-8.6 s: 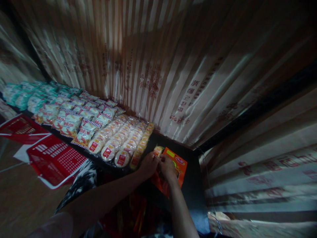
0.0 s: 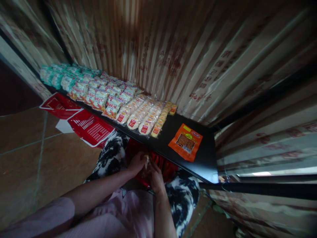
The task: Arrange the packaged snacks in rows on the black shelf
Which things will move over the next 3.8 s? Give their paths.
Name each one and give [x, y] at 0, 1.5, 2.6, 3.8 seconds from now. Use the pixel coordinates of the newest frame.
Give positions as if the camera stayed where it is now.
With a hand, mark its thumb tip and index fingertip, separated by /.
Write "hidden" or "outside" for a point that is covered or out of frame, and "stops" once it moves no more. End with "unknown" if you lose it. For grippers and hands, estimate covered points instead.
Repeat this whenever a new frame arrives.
small yellow cracker packet: [147, 161] [152, 161] [162, 153] [179, 133]
left hand: [146, 157]/[147, 154] [148, 159]/[152, 161] [161, 150]/[160, 145] [173, 135]/[176, 132]

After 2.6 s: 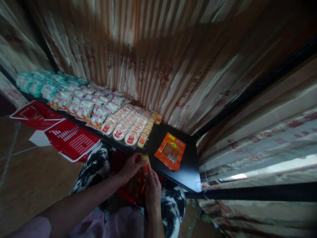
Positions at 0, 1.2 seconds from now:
small yellow cracker packet: [146, 165] [162, 143]
left hand: [145, 161]/[144, 157] [156, 146]/[160, 142]
right hand: [150, 173]/[147, 168] [161, 148]/[160, 149]

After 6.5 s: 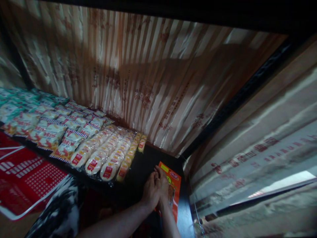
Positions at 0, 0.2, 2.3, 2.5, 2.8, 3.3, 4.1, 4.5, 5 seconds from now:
small yellow cracker packet: hidden hidden hidden hidden [100, 218] [100, 223] [106, 219] [111, 224] [116, 218]
right hand: [157, 175]/[153, 168] [157, 178]/[152, 172] [106, 217]/[104, 206] [108, 216]/[107, 206] [108, 217]/[105, 213] [106, 224]/[106, 219] [109, 227]/[113, 217] [121, 223]/[121, 216] [117, 230]/[121, 216]

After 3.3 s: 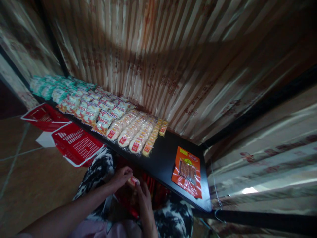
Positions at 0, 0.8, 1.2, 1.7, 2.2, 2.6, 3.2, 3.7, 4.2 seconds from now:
small yellow cracker packet: [133, 181] [139, 178] [143, 182] [147, 179] [155, 175] [158, 168] [162, 161] [162, 156] [164, 153]
left hand: [133, 173]/[133, 173] [137, 173]/[137, 170] [138, 185]/[138, 180] [145, 184]/[143, 181] [151, 179]/[149, 178] [157, 176]/[154, 173] [158, 168]/[158, 163] [160, 164]/[158, 158] [157, 164]/[159, 156]
right hand: [138, 182]/[136, 180] [142, 184]/[142, 179] [151, 183]/[149, 180] [149, 186]/[150, 179] [156, 183]/[156, 182] [159, 175]/[160, 175] [163, 168]/[163, 167] [165, 164]/[164, 161] [163, 158]/[163, 157]

